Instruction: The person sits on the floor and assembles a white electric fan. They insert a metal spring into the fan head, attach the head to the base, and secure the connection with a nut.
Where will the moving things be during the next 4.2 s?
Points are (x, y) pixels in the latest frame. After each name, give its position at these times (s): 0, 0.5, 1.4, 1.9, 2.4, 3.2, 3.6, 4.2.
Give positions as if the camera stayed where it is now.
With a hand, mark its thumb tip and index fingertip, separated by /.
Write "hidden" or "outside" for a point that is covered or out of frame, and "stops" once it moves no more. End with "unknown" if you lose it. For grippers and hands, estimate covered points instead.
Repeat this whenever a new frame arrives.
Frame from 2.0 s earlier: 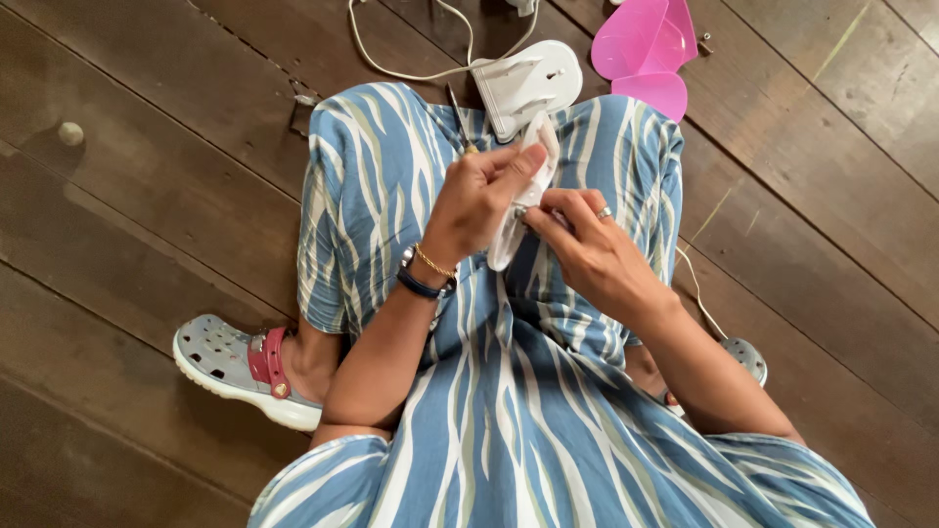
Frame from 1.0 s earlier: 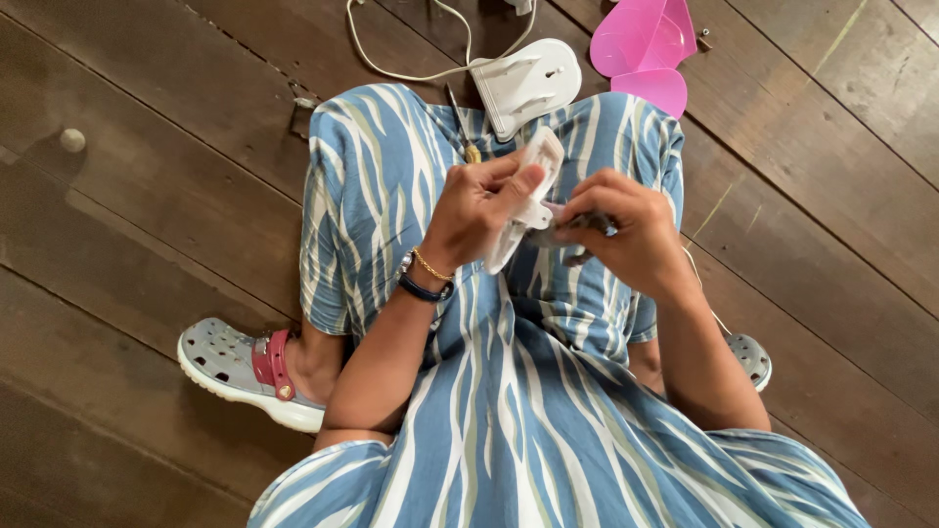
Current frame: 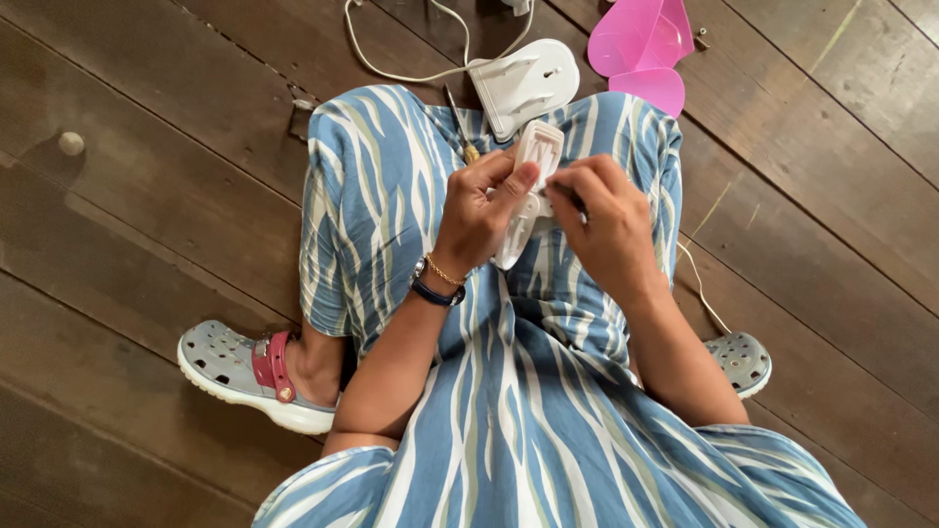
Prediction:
white plastic fan clamp piece with post: (528, 194) (530, 193) (528, 186) (514, 174) (519, 177) (520, 174) (512, 169) (514, 181)
grey and purple cleaning cloth: (558, 202) (546, 216) (546, 204) (565, 210) (540, 219) (539, 214) (533, 200) (539, 180)
left hand: (533, 165)/(536, 174) (531, 161)/(543, 168) (525, 148)/(539, 172) (494, 146)/(520, 164) (499, 147)/(517, 171) (510, 179)/(512, 143) (493, 163)/(508, 143) (495, 162)/(513, 157)
right hand: (551, 190)/(556, 181) (542, 225)/(538, 202) (551, 225)/(536, 211) (583, 207)/(579, 195) (549, 218)/(542, 205) (543, 220)/(544, 201) (537, 213)/(533, 196) (549, 218)/(526, 187)

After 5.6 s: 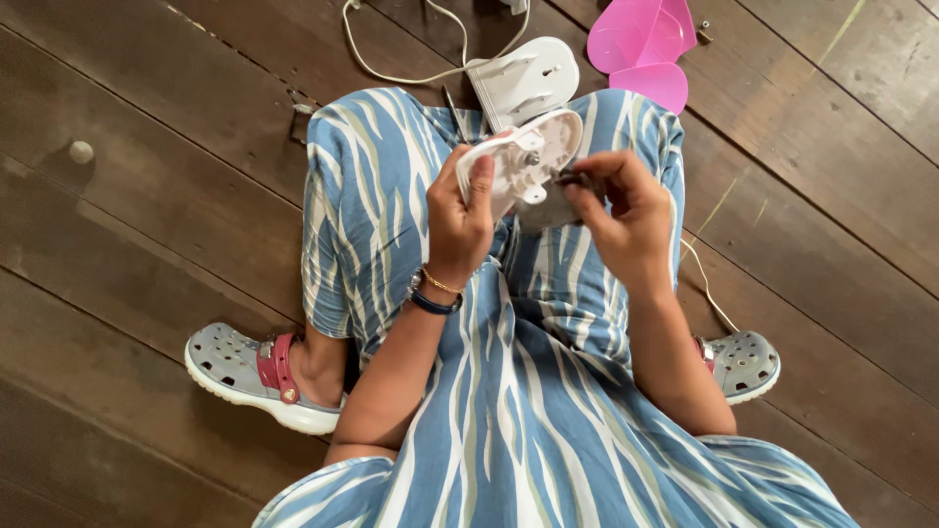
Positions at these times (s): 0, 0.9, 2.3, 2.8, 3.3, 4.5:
white plastic fan clamp piece with post: (521, 161) (513, 156) (530, 180) (523, 173) stops
grey and purple cleaning cloth: (558, 202) (531, 219) (556, 206) (569, 165) (576, 198) (546, 203)
left hand: (490, 160)/(509, 144) (481, 175)/(493, 146) (497, 183)/(513, 164) (488, 179)/(505, 163) (486, 185)/(505, 168) (481, 182)/(495, 170)
right hand: (570, 189)/(579, 168) (541, 223)/(539, 206) (572, 201)/(555, 191) (567, 186)/(563, 163) (598, 180)/(593, 164) (568, 198)/(557, 177)

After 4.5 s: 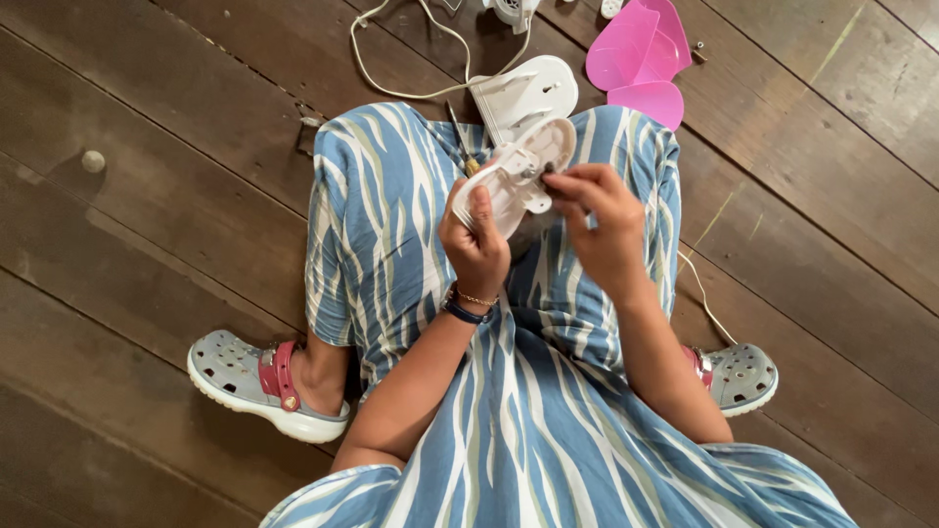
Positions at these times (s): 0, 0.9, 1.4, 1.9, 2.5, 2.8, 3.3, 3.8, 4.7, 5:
white plastic fan clamp piece with post: (516, 179) (531, 177) (543, 183) (537, 178) (536, 176) (536, 176) (540, 178) (544, 179) (527, 172) (516, 174)
grey and purple cleaning cloth: (543, 208) (541, 208) (546, 221) (542, 213) (544, 210) (534, 211) (541, 220) (557, 214) (562, 202) (532, 230)
left hand: (480, 187)/(494, 176) (505, 189)/(516, 165) (521, 198)/(530, 173) (511, 190)/(523, 166) (511, 189)/(520, 162) (511, 187)/(522, 163) (515, 189)/(525, 165) (518, 185)/(531, 163) (503, 170)/(512, 137) (494, 175)/(505, 138)
right hand: (564, 203)/(554, 183) (556, 205)/(544, 190) (564, 213)/(550, 200) (558, 215)/(548, 196) (559, 211)/(555, 194) (548, 223)/(533, 203) (549, 222)/(547, 201) (563, 221)/(558, 203) (568, 206)/(564, 188) (532, 234)/(524, 222)

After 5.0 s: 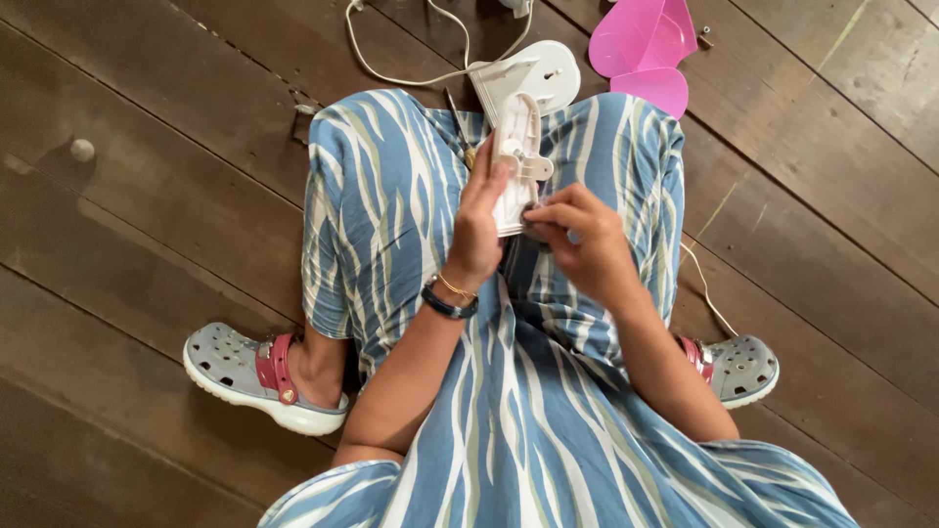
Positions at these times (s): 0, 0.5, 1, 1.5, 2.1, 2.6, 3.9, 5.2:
white plastic fan clamp piece with post: (518, 164) (539, 186) (551, 172) (533, 167) (509, 173) (504, 170) (538, 130) (510, 117)
grey and purple cleaning cloth: (534, 223) (567, 201) (587, 213) (559, 220) (570, 148) (560, 159) (555, 167) (506, 88)
left hand: (496, 166)/(507, 126) (518, 178)/(541, 146) (555, 211)/(539, 129) (525, 180)/(529, 162) (506, 194)/(504, 172) (494, 186)/(490, 166) (492, 164)/(504, 110) (481, 130)/(488, 87)
right hand: (535, 227)/(527, 215) (573, 190)/(555, 176) (625, 148)/(595, 153) (609, 145)/(579, 150) (570, 185)/(566, 157) (566, 186)/(554, 169) (571, 107)/(571, 101) (531, 99)/(513, 88)

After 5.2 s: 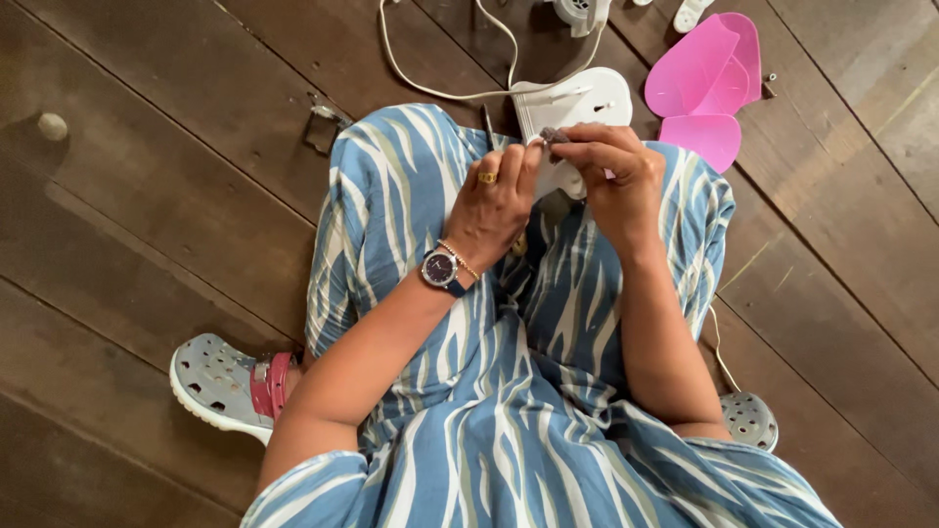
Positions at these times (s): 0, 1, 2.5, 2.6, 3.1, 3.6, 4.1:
white plastic fan clamp piece with post: (555, 173) (534, 137) (502, 115) (519, 125) (524, 131) (511, 129) (516, 123)
grey and purple cleaning cloth: (556, 144) (573, 136) (570, 151) (580, 153) (581, 89) (578, 88) (595, 82)
left hand: (519, 180)/(535, 139) (532, 201)/(502, 119) (495, 87)/(464, 77) (533, 107)/(486, 79) (508, 95)/(520, 88) (478, 99)/(497, 88) (477, 95)/(499, 84)
right hand: (581, 159)/(565, 148) (564, 152)/(566, 135) (581, 155)/(590, 129) (572, 148)/(576, 123) (575, 153)/(564, 100) (560, 152)/(556, 99) (569, 147)/(574, 87)

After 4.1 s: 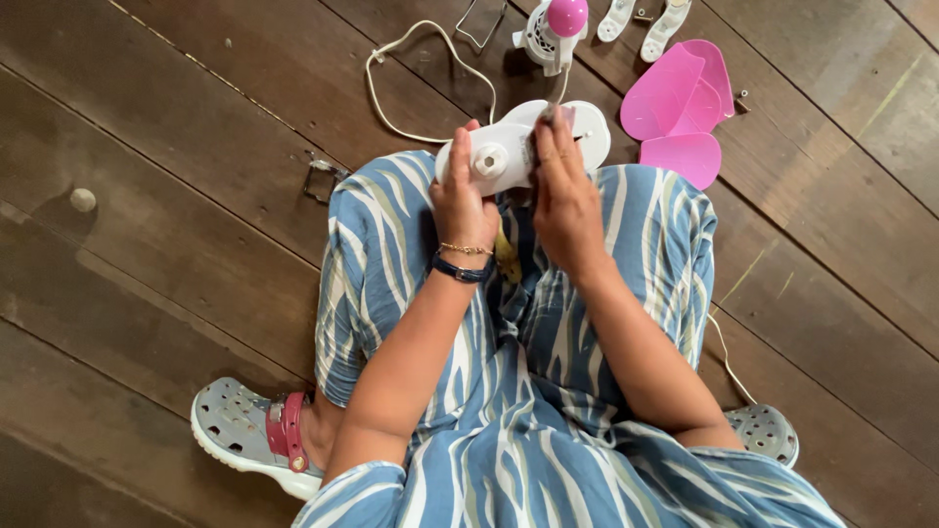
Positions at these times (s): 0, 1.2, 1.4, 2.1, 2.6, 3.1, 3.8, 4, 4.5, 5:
white plastic fan clamp piece with post: (496, 158) (517, 125) (505, 113) (413, 40) (447, 63) (489, 96) stops
grey and purple cleaning cloth: (558, 117) (724, 148) (707, 148) (699, 137) stops
metal wire spring: (478, 22) (478, 22) (478, 22) (476, 0) (524, 27) (585, 118) (569, 138) (550, 141) (550, 150) (550, 150)
left hand: (457, 138)/(477, 126) (456, 121)/(469, 108) (443, 115)/(454, 103) (408, 88)/(402, 68) (417, 99)/(430, 81) (449, 103)/(463, 92) stops
right hand: (546, 176)/(542, 123) (768, 134)/(772, 111) (737, 130)/(753, 105) (506, 39)/outside (570, 54)/(557, 24) (616, 117)/(608, 105) (601, 134)/(591, 115) (578, 141)/(572, 129) (599, 151)/(586, 123) (576, 166)/(567, 112)

